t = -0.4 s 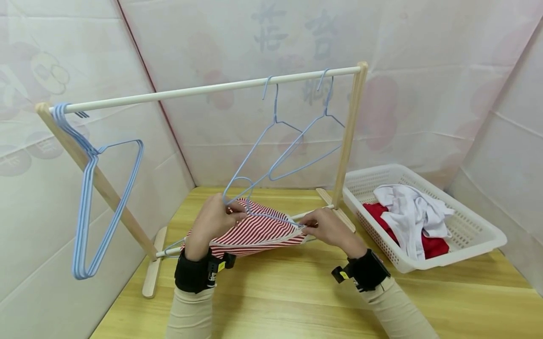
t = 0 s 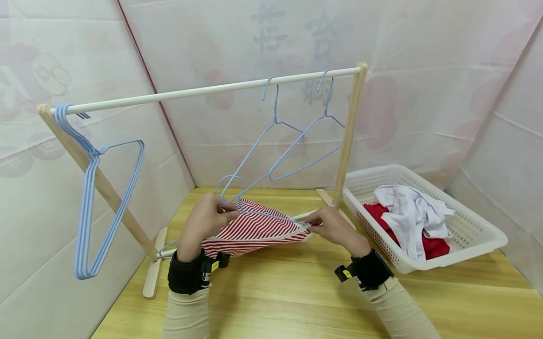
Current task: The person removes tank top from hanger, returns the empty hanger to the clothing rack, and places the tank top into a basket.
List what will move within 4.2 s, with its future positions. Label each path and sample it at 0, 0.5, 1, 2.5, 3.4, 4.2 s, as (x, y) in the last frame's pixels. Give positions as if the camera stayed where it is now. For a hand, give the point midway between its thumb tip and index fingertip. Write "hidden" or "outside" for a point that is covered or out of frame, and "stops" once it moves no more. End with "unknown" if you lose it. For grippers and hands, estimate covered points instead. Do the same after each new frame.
light blue wire hanger: (239, 223) (234, 220) (227, 215) (231, 194) (232, 173) (229, 157)
left hand: (240, 215) (234, 214) (229, 208) (237, 184) (236, 158) (232, 139)

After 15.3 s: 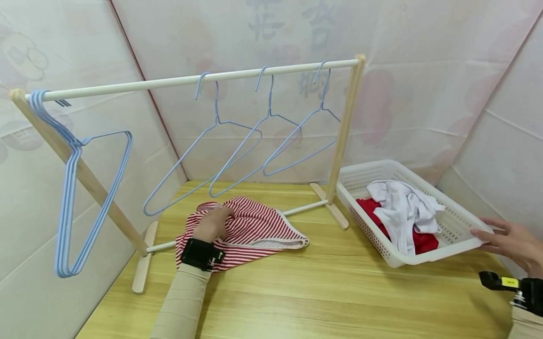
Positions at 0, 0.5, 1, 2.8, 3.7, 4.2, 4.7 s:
red and white striped tank top: (243, 233) (242, 230) (247, 227) (257, 234) (271, 221) (280, 219) (291, 222)
left hand: (230, 230) (225, 221) (228, 212) (239, 218) (253, 204) (263, 200) (277, 205)

